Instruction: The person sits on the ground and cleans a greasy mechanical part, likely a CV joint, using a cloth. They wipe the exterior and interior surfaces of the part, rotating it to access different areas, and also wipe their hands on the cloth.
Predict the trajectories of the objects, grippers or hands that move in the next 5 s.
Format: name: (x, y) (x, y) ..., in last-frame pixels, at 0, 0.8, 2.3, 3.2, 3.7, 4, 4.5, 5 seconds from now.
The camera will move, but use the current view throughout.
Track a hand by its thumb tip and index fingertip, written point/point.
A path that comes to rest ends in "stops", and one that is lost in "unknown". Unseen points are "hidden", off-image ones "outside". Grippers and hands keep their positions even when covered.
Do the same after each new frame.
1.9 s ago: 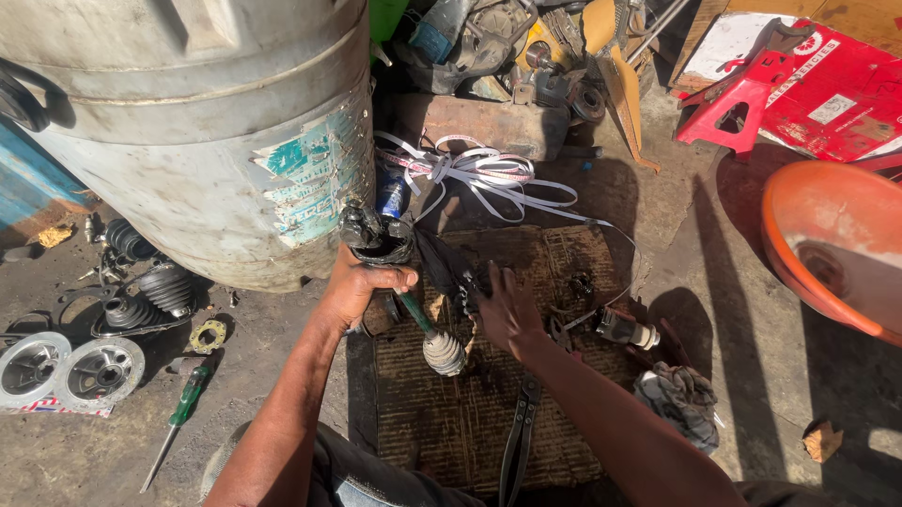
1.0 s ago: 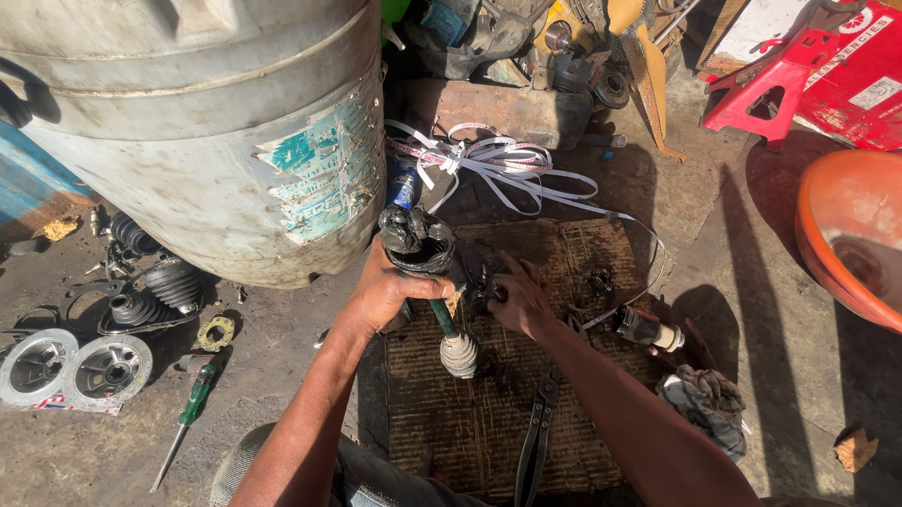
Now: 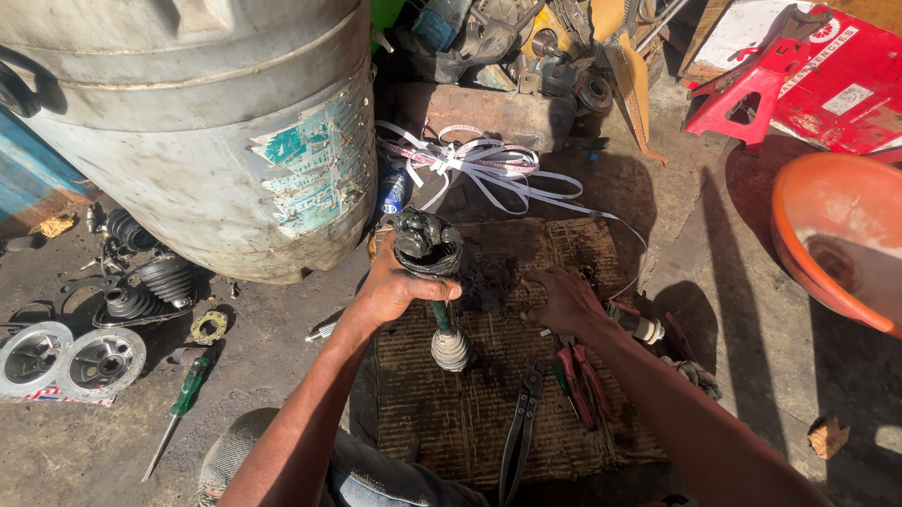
CV axle with green shaft and rubber boots: (438, 306) (468, 322) (480, 415) stops
stained white cloth: (696, 377) (696, 377) (566, 337) (631, 310) (597, 311) (551, 345) (627, 319) (547, 343)
left hand: (452, 292)/(443, 246) (514, 326)/(446, 247) (540, 316)/(588, 321) (462, 298)/(554, 291) (472, 301)/(544, 286) (517, 298)/(574, 312) (578, 311)/(591, 313) (538, 363)/(527, 261)
right hand: (524, 320)/(531, 273) (654, 366)/(686, 319) (578, 301)/(615, 259) (635, 284)/(667, 262) (620, 280)/(639, 258) (549, 310)/(577, 253) (642, 287)/(670, 240) (551, 341)/(561, 261)

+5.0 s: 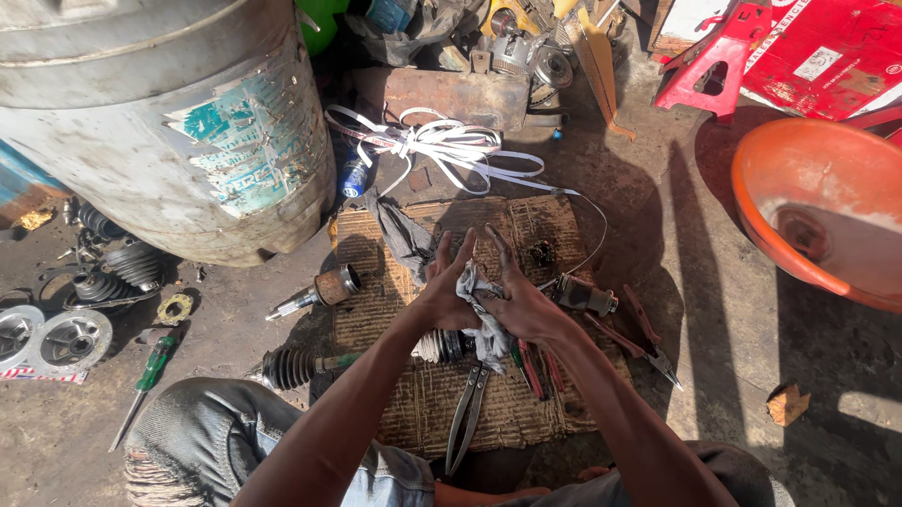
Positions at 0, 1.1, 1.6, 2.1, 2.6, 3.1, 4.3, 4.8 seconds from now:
stained white cloth: (483, 310) (470, 281) (473, 276) (468, 260) (470, 265) (479, 278) (492, 277) (477, 283)
left hand: (479, 331)/(469, 231) (446, 236)/(488, 249) (444, 219)/(476, 233) (410, 200)/(464, 211) (430, 260)/(451, 260) (442, 252)/(478, 248) (488, 245)/(519, 262) (497, 323)/(503, 237)
right hand: (479, 305)/(490, 227) (476, 300)/(510, 214) (479, 335)/(472, 271) (480, 310)/(485, 273) (455, 285)/(465, 237) (535, 237)/(521, 198) (494, 273)/(495, 240) (477, 258)/(477, 244)

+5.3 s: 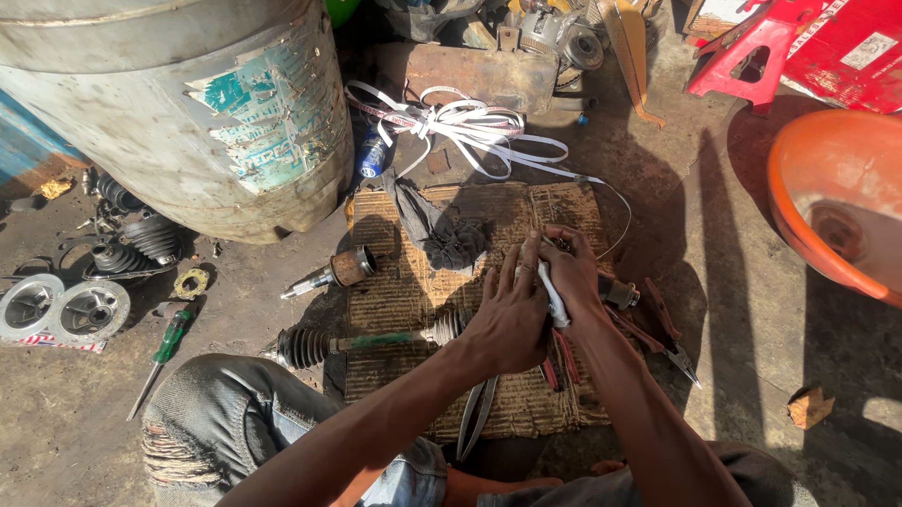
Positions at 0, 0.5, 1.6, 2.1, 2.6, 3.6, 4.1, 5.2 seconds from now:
CV axle with green shaft and rubber boots: (383, 339) (383, 339) (384, 335) (392, 303) (382, 291) (364, 285) (359, 275) (361, 277)
stained white cloth: (551, 289) (544, 267) (517, 278) (469, 289) (467, 326) (464, 262) (473, 305) (475, 309)
left hand: (540, 336)/(533, 308) (523, 311)/(534, 296) (429, 330)/(416, 337) (429, 317)/(414, 318) (424, 308)/(411, 311) (417, 286)/(400, 288) stops
right hand: (546, 245)/(544, 232) (547, 245)/(544, 241) (534, 251)/(532, 248) (460, 337)/(458, 280) (444, 325)/(464, 279) (439, 295)/(422, 260) (478, 319)/(457, 264) (473, 330)/(449, 284)

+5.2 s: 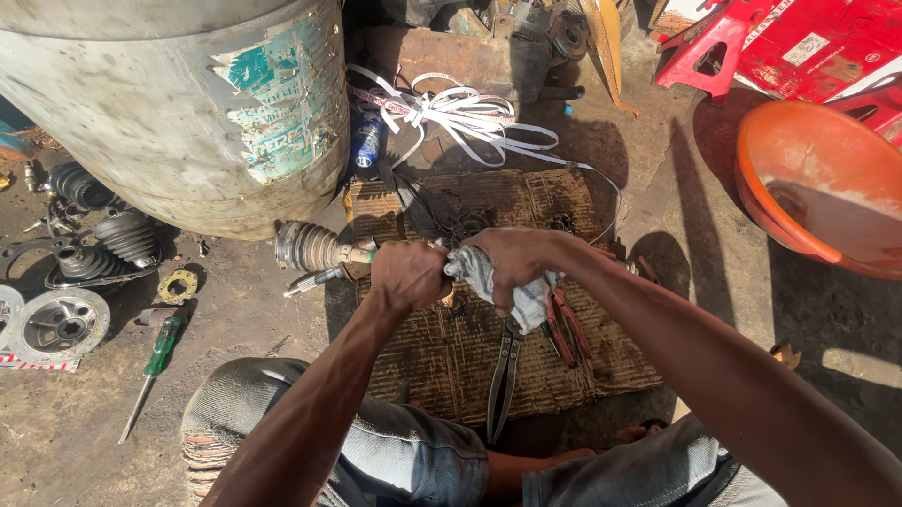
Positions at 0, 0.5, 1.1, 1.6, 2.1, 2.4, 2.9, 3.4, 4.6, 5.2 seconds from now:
CV axle with green shaft and rubber boots: (406, 259) (398, 267) (411, 263) (419, 268) (451, 254) (480, 257) (535, 288) (550, 303) (542, 282) (506, 235)
stained white cloth: (505, 286) (489, 234) (515, 280) (562, 229) (544, 249) (561, 213) (614, 207) (642, 183) (597, 241) (580, 249)
left hand: (437, 273)/(426, 275) (431, 272)/(418, 267) (440, 276)/(432, 278) (437, 279)/(437, 276) (484, 259)/(473, 264) (508, 265)/(496, 247) (569, 294)/(553, 281) (582, 291)/(571, 289) (564, 259)/(558, 259) (517, 197)/(507, 200)
right hand: (508, 306)/(473, 265) (468, 266)/(442, 233) (511, 306)/(493, 289) (563, 210)/(556, 215) (599, 206)/(546, 218) (631, 172)/(568, 168) (672, 180)/(631, 166) (710, 170)/(684, 165) (618, 211)/(608, 186) (597, 218)/(590, 202)

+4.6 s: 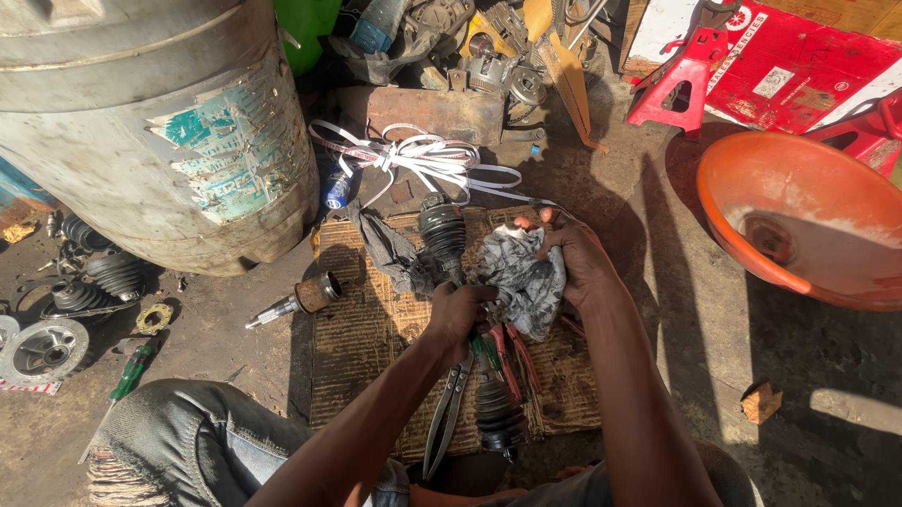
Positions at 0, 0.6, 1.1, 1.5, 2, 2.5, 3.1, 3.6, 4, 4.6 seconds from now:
CV axle with green shaft and rubber boots: (469, 317) (426, 270) (407, 262) (410, 294) (461, 293) (448, 279) (446, 305) (449, 299) (445, 301) (474, 341)
stained white cloth: (521, 277) (501, 285) (495, 259) (526, 242) (517, 256) (487, 268) (512, 241) (510, 271) (498, 276) (492, 245)
left hand: (492, 295)/(485, 295) (436, 235)/(426, 237) (421, 222)/(407, 225) (437, 264)/(434, 266) (502, 261)/(485, 265) (481, 241)/(460, 248) (484, 261)/(473, 268) (482, 268)/(472, 269) (478, 298)/(467, 284) (520, 343)/(515, 326)
right hand: (539, 248)/(531, 224) (519, 255)/(516, 240) (571, 232)/(554, 214) (571, 209)/(559, 179) (553, 215)/(543, 188) (489, 300)/(497, 227) (551, 226)/(534, 183) (560, 277)/(550, 226) (501, 265)/(510, 249) (469, 265)/(506, 228)

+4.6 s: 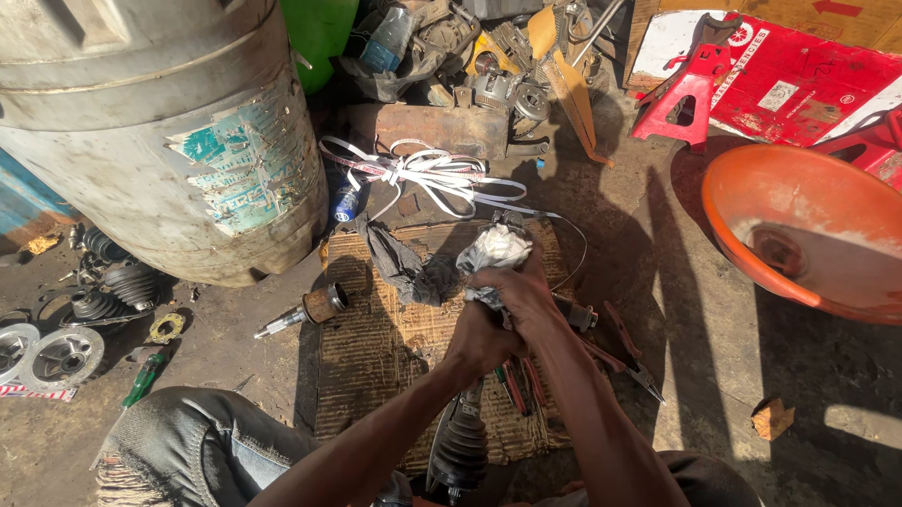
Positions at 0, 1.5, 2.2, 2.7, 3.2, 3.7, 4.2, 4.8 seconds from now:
CV axle with green shaft and rubber boots: (476, 352) (494, 336) (500, 325) (510, 322) (507, 324) (514, 326) (500, 347) (487, 334)
stained white cloth: (493, 258) (539, 249) (545, 242) (560, 239) (558, 248) (566, 246) (575, 263) (538, 261)
left hand: (522, 355)/(517, 338) (515, 317)/(509, 320) (554, 324)/(528, 306) (544, 331)/(537, 319) (547, 335)/(538, 313) (550, 338)/(540, 318) (531, 365)/(505, 329) (531, 316)/(527, 311)
right hand: (471, 277)/(508, 240) (505, 241)/(562, 236) (525, 244)/(597, 195) (551, 234)/(551, 220) (554, 234)/(540, 214) (562, 233)/(554, 212) (563, 262)/(544, 230) (528, 261)/(519, 223)

